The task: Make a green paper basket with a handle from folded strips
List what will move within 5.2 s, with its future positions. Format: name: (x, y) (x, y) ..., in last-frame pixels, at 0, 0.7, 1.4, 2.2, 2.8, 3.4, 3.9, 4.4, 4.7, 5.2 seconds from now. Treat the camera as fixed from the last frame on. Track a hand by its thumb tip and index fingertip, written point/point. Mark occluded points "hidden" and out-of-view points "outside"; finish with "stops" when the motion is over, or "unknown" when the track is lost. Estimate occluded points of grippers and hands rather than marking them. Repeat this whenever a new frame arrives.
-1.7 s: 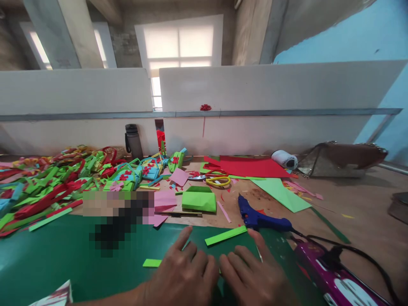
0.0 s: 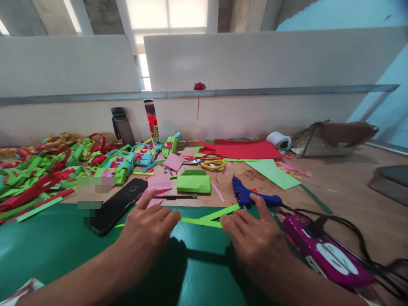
long green paper strip: (191, 221) (204, 231) (183, 230) (188, 235) (184, 246) (187, 245) (180, 240) (180, 246) (181, 246) (183, 247)
left hand: (164, 213)/(174, 222) (187, 226)/(192, 234) (133, 230)/(147, 227) (173, 251)/(185, 223) (184, 234)/(188, 245) (188, 247)/(190, 247) (183, 248)/(187, 231) (186, 260)/(189, 234) (187, 257)/(189, 233) (188, 262)/(191, 238)
right hand: (238, 222)/(225, 225) (232, 230)/(224, 239) (234, 228)/(222, 239) (226, 233)/(211, 218) (221, 223)/(209, 208) (217, 226)/(208, 215) (219, 220)/(212, 202) (215, 240)/(203, 216) (215, 244)/(201, 220) (213, 247)/(200, 226)

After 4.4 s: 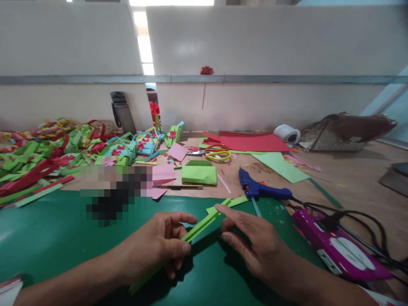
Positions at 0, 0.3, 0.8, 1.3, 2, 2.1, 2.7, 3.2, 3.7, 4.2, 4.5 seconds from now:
long green paper strip: (189, 236) (190, 237) (192, 239) (191, 237) (192, 240) (191, 241) (211, 244) (219, 234) (234, 215) (258, 208) (271, 205)
left hand: (197, 251)/(197, 224) (198, 248)/(197, 223) (198, 252)/(199, 228) (199, 246)/(200, 227) (203, 256)/(198, 231) (203, 253)/(198, 231) (216, 228)/(213, 242) (218, 241)/(207, 247) (217, 233)/(206, 241) (217, 230)/(207, 239) (215, 224)/(211, 236)
right hand: (227, 231)/(214, 207) (226, 235)/(212, 211) (223, 238)/(210, 216) (223, 239)/(207, 218) (223, 236)/(209, 215) (223, 234)/(209, 214) (213, 223)/(223, 241) (220, 210)/(231, 233) (221, 210)/(228, 230) stops

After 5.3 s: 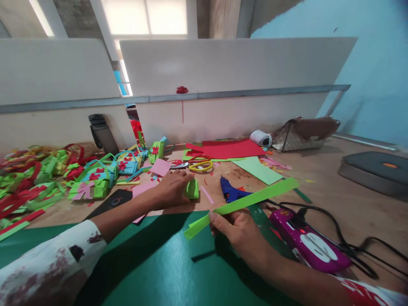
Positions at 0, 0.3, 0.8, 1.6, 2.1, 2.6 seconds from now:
long green paper strip: (241, 203) (240, 202) (217, 202) (183, 223) stops
folded green paper basket: (191, 189) (187, 190) (161, 233) (158, 233) (143, 203) (193, 169)
blue hot glue gun: (233, 193) (233, 193) (233, 193) (229, 196) (232, 187) (235, 218)
left hand: (190, 202)/(194, 182) (183, 191)/(183, 193) (163, 209)/(163, 210) (155, 225)/(154, 229) (138, 194)/(138, 196) (190, 159)/(189, 159)
right hand: (208, 212)/(213, 233) (208, 209)/(212, 228) (202, 217)/(210, 231) (242, 194)/(226, 183) (241, 192)/(239, 180) (241, 234)/(240, 237)

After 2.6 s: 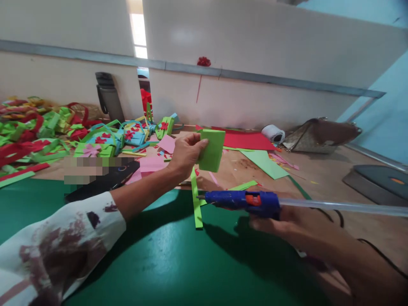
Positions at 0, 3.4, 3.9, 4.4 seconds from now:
long green paper strip: (196, 199) (195, 209) stops
folded green paper basket: (211, 150) (204, 175) stops
blue hot glue gun: (249, 202) (242, 219) (245, 215) (245, 212)
left hand: (209, 139)/(208, 138) (208, 194)/(213, 191) stops
right hand: (252, 218)/(249, 220) (247, 238)/(257, 242) (249, 233)/(252, 232) (248, 231)/(247, 227)

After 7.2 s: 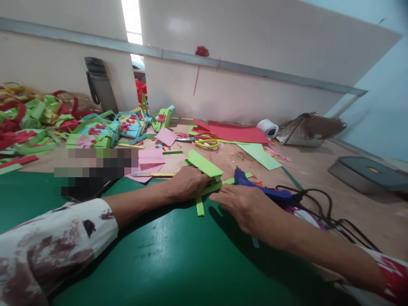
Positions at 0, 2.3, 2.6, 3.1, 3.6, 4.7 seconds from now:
long green paper strip: (199, 199) hidden (205, 169) (277, 126) (224, 162) (311, 170)
folded green paper basket: (205, 165) (191, 128) (192, 121) (182, 158) (179, 166) (190, 176)
left hand: (211, 184)/(212, 181) (197, 141)/(197, 145) (193, 135)/(196, 139) (181, 167)/(185, 173) (178, 173)/(184, 177) (187, 185)/(195, 183)

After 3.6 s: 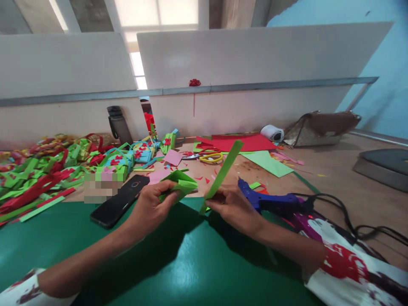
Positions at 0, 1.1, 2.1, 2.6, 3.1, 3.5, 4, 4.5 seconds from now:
long green paper strip: (221, 176) (286, 177) (286, 181) (289, 189) (289, 191) (290, 192) (291, 198) (288, 199)
folded green paper basket: (180, 184) (190, 193) (192, 193) (193, 192) stops
left hand: (180, 191)/(185, 194) (187, 201)/(195, 199) (190, 201)/(194, 198) (192, 202)/(197, 199) (197, 205)/(202, 204) (203, 203)/(208, 205) (203, 203)/(209, 206) (203, 201)/(204, 208)
right hand: (206, 201)/(202, 206) (216, 187)/(213, 191) (214, 190)/(213, 196) (216, 191)/(214, 196) unknown

